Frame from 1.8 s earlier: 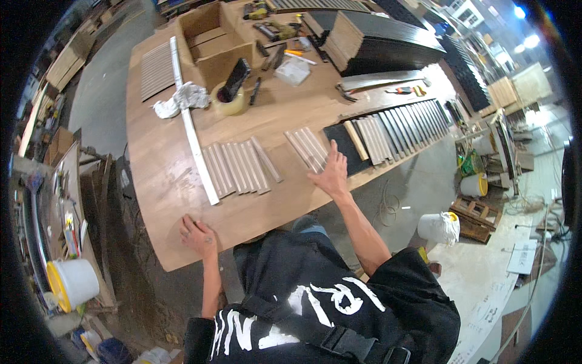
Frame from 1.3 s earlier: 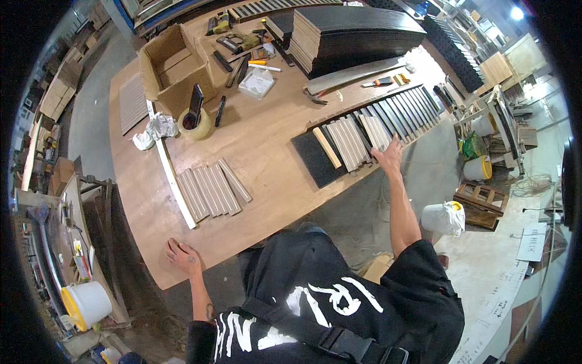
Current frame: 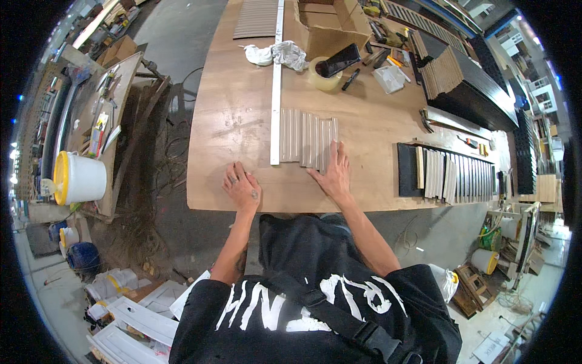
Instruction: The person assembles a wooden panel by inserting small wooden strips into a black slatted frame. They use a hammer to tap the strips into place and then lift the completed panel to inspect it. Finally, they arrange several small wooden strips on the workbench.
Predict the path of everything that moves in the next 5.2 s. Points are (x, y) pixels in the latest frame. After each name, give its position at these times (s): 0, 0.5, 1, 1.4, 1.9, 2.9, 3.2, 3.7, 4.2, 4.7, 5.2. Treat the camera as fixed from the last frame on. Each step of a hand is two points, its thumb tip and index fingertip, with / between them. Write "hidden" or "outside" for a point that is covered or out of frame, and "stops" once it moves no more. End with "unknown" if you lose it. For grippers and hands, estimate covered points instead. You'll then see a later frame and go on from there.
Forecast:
bunch of wooden strips: (320, 143) (324, 137) (337, 136) (341, 141) (467, 179) stops
bunch of wooden strips: (291, 136) (291, 136) (291, 136) (291, 136) (291, 136) (291, 136) (291, 136) (292, 135) (296, 130) (305, 128) (318, 144)
left hand: (249, 174)/(238, 163) (249, 174)/(239, 163) (249, 175)/(238, 163) (246, 174)/(235, 162) (235, 173)/(225, 164) (250, 185)/(235, 177) (249, 178)/(235, 170) (256, 180)/(243, 169) (259, 181)/(246, 168) (259, 182)/(245, 169) (251, 180)/(238, 169)
right hand: (310, 171)/(336, 141) (316, 164)/(344, 134) (333, 158)/(362, 135) (339, 167)/(370, 140) (454, 189)/(477, 190) (384, 170)/(397, 156) (296, 173)/(311, 138) (292, 169)/(310, 131) (295, 159)/(313, 122) (303, 151)/(326, 124) (315, 165)/(344, 138)

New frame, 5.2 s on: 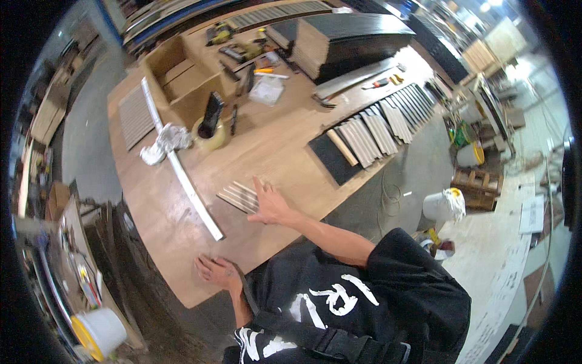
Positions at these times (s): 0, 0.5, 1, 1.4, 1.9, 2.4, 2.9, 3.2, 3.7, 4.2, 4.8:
bunch of wooden strips: (240, 197) (431, 139) (424, 108) (423, 99) (428, 97) stops
left hand: (214, 258)/(199, 256) (208, 257)/(193, 266) (307, 183)/(286, 181) (441, 143)/(437, 141) (481, 126)/(479, 126) (479, 125)/(476, 122) (458, 124)/(453, 127) (449, 106)/(443, 106) (434, 86)/(429, 88) (411, 78)/(405, 76) (405, 80)/(400, 79)
right hand: (251, 214)/(258, 175) (414, 158)/(433, 145) (408, 121)/(421, 107) (409, 117)/(417, 103) (419, 124)/(419, 111) (415, 127)/(414, 113) (416, 125)/(415, 111) (417, 123)/(416, 109) (417, 121)/(417, 107) (425, 120)/(424, 111) (422, 121)/(423, 120)

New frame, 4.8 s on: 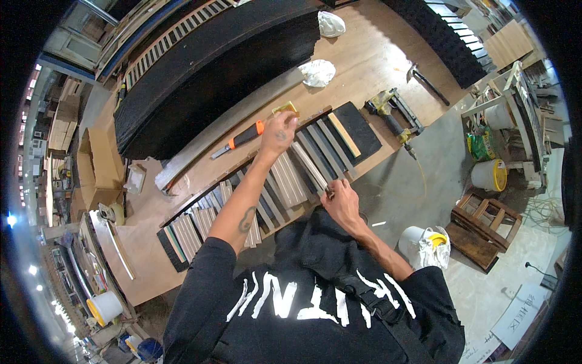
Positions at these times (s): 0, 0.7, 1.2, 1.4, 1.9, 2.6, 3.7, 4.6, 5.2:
small wooden strip: (310, 166) (339, 138) stops
small wooden strip: hidden hidden hidden hidden (303, 170) (332, 149) stops
small wooden strip: hidden hidden hidden hidden hidden hidden hidden (297, 175) (323, 156)
left hand: (295, 120)/(293, 115) (318, 121)/(315, 111) (310, 125)/(313, 111) (310, 125)/(315, 110) (309, 126)/(315, 110) (311, 129)/(316, 108) (308, 124)/(316, 111) (295, 129)/(306, 116) (293, 135)/(301, 115)
right hand: (327, 192)/(333, 187) (352, 162)/(361, 158) (315, 201)/(316, 180) (311, 198)/(310, 176) (316, 192)/(315, 181) (348, 179)/(350, 169) (304, 205)/(301, 179) (318, 197)/(317, 185) (337, 189)/(338, 179)

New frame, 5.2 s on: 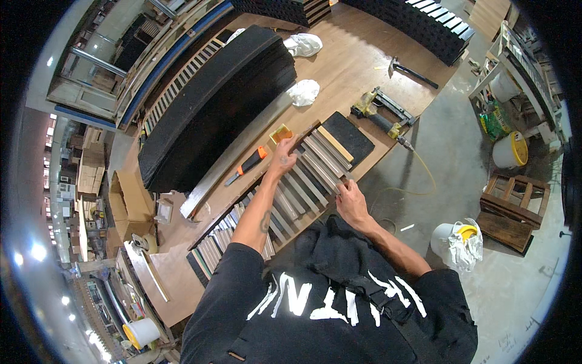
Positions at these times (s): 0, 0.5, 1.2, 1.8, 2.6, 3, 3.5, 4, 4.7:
small wooden strip: hidden hidden (292, 196) (311, 174) (304, 174) stops
small wooden strip: hidden hidden hidden hidden hidden hidden (268, 218) (297, 193) (301, 179)
left hand: (293, 155)/(297, 136) (292, 155)/(297, 135) (286, 159)/(291, 144) (273, 173)/(276, 156) (270, 171)/(274, 156) (273, 171)/(277, 157) (273, 170)/(277, 158) (271, 174)/(277, 159) (269, 175)/(273, 159)
right hand: (340, 197)/(339, 187) (339, 193)/(335, 186) (319, 205)/(322, 190) (330, 198)/(331, 191) (306, 218)/(306, 196) (285, 250)/(272, 226) (283, 236)/(284, 221) (319, 212)/(320, 205) (324, 201)/(323, 197)

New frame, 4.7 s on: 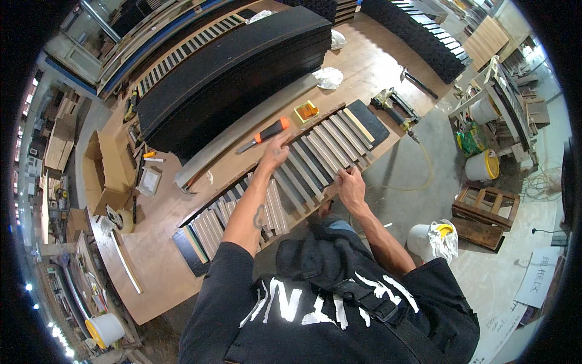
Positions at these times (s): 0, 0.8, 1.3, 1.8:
left hand: (285, 148)/(289, 134) (314, 131)/(318, 120) (454, 152)/(452, 145) (484, 165)/(479, 160)
right hand: (340, 179)/(340, 174) (385, 195)/(387, 197) (512, 312)/(511, 314) (516, 335)/(512, 338)

